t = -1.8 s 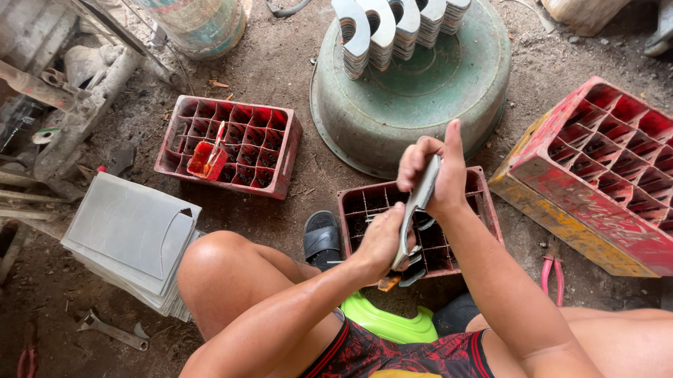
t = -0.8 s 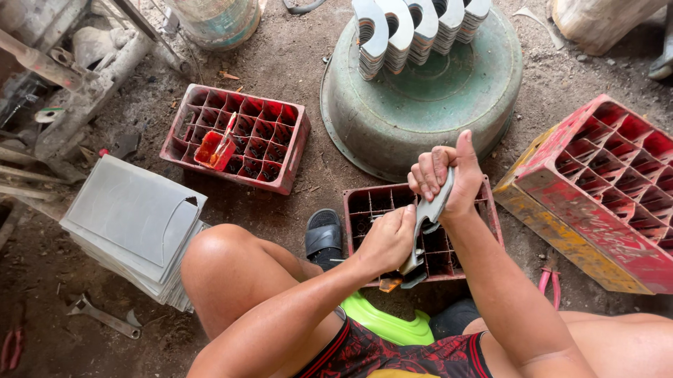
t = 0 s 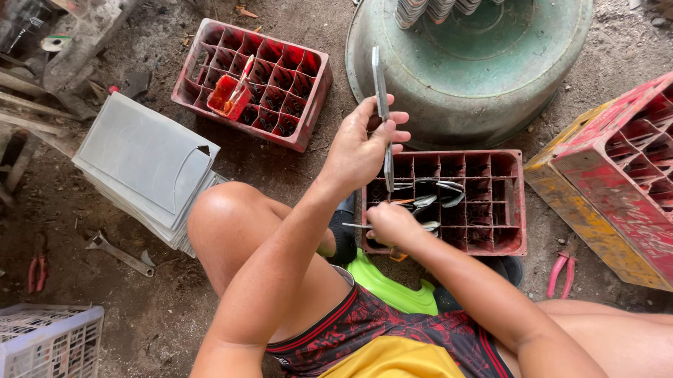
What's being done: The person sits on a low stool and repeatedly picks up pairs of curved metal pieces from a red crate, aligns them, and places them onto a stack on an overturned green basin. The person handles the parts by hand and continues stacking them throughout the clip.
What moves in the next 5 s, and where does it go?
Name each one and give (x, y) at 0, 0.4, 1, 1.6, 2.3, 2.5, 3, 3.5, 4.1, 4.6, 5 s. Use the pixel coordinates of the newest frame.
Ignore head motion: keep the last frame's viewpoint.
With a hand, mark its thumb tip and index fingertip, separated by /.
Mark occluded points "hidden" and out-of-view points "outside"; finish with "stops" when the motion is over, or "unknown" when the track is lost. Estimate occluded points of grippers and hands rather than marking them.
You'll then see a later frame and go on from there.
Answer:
bunch of curved gray metal plates: (383, 110) (384, 108) (394, 123) (431, 131) (437, 137) (434, 140) (445, 157) (440, 150) (454, 156) (466, 174) (463, 177)
curved gray metal plate: (360, 226) (378, 212) (497, 121) (484, 133) (476, 141) (470, 144) hidden hidden hidden hidden hidden
left hand: (391, 122)/(392, 100) (391, 121)/(394, 99) (418, 132)/(417, 109) (470, 140)/(475, 108) (474, 146)/(477, 111) (471, 149)/(472, 118) (479, 177)/(482, 168) (476, 176)/(476, 161) (466, 155)/(476, 194) (479, 177)/(475, 216) (472, 175)/(460, 216)
right hand: (372, 235)/(373, 225) (380, 201)/(378, 197) (483, 116)/(497, 85) (492, 129)/(486, 97) (482, 136)/(480, 105) (471, 149)/(490, 89) (479, 160)/(506, 89) (517, 145)/(524, 74) (587, 92)/(520, 115) (604, 86)/(540, 139) (589, 93)/(534, 144)

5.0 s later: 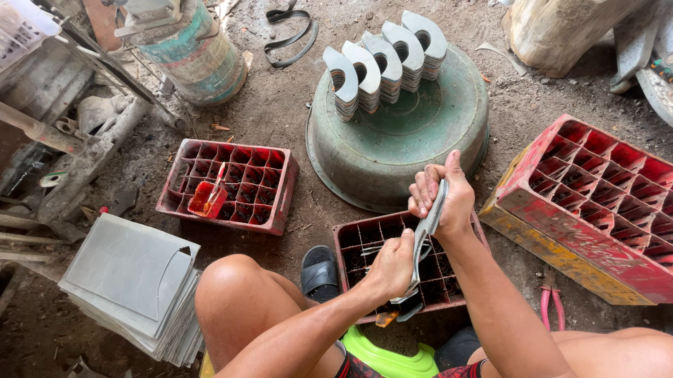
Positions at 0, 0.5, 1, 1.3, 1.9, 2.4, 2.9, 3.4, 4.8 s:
bunch of curved gray metal plates: (425, 229) (395, 187) (392, 67) (400, 67) (400, 75) (400, 75) hidden hidden hidden
curved gray metal plate: hidden hidden hidden hidden hidden hidden (367, 249) (372, 249) (365, 186)
left hand: (409, 226)/(411, 263) (383, 178)/(400, 207) (386, 174)/(362, 176) (391, 184)/(364, 181) (387, 173)/(362, 173) (352, 226)/(356, 224) (355, 254)/(356, 249) (357, 259)/(358, 255) (334, 176)/(332, 180)
right hand: (462, 151)/(439, 193) (394, 178)/(400, 173) (376, 52)/(382, 46) (370, 60)/(376, 55) (381, 60)/(389, 51) (417, 177)/(422, 174) (383, 257)/(379, 251) (384, 269)/(377, 261) (377, 262)/(372, 263)

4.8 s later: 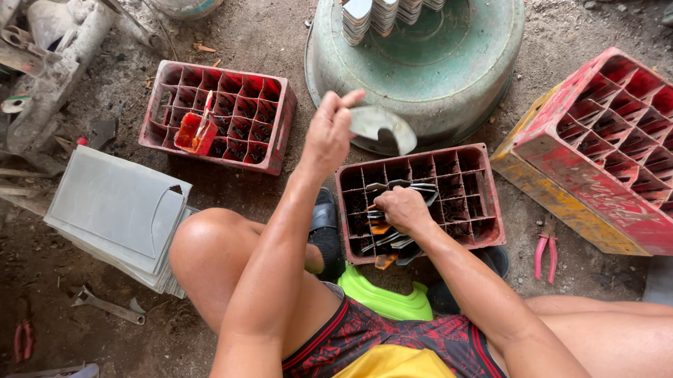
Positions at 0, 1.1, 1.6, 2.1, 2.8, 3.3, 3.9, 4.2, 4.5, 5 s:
curved gray metal plate: (383, 124) (400, 139) (401, 142) (410, 145) (417, 148) (418, 139) (428, 146) (418, 150) (422, 148) (426, 180)
orange-coated curved metal plate: hidden (436, 139) (408, 146) (415, 145) (420, 148) (423, 143) (435, 147) (425, 150) (428, 150) (428, 180)
left hand: (348, 110)/(346, 115) (412, 133)/(394, 99) (415, 141)/(407, 111) (419, 155)/(416, 120) (419, 159)/(415, 153) (414, 162)/(409, 162) (426, 171)/(414, 181) (421, 173)/(408, 180) (402, 146)/(409, 171) (421, 171)/(416, 203)
right hand: (385, 203)/(379, 205) (432, 108)/(426, 96) (419, 118)/(408, 103) (424, 113)/(423, 95) (413, 149)/(427, 84) (427, 126)/(418, 98) (425, 158)/(435, 89) (416, 159)/(424, 96) (415, 153)/(434, 79) (469, 86)/(448, 132)

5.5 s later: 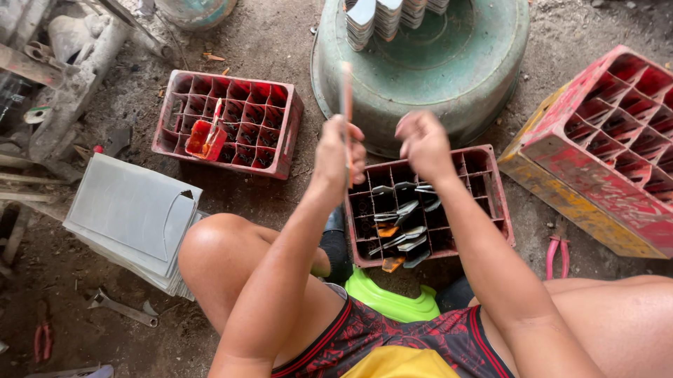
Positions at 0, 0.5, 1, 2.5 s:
curved gray metal plate: (346, 124) (303, 96) (360, 119) (399, 143)
orange-coated curved metal plate: (349, 124) (308, 96) (363, 119) (402, 143)
curved gray metal plate: (391, 189) (376, 197) (429, 145) (407, 144)
left hand: (339, 120)/(359, 137) (313, 105)/(309, 108) (369, 128)/(372, 124) (406, 149)/(404, 139)
right hand: (415, 123)/(403, 128) (378, 198)/(375, 194) (433, 103)/(434, 79) (410, 114)/(403, 84)

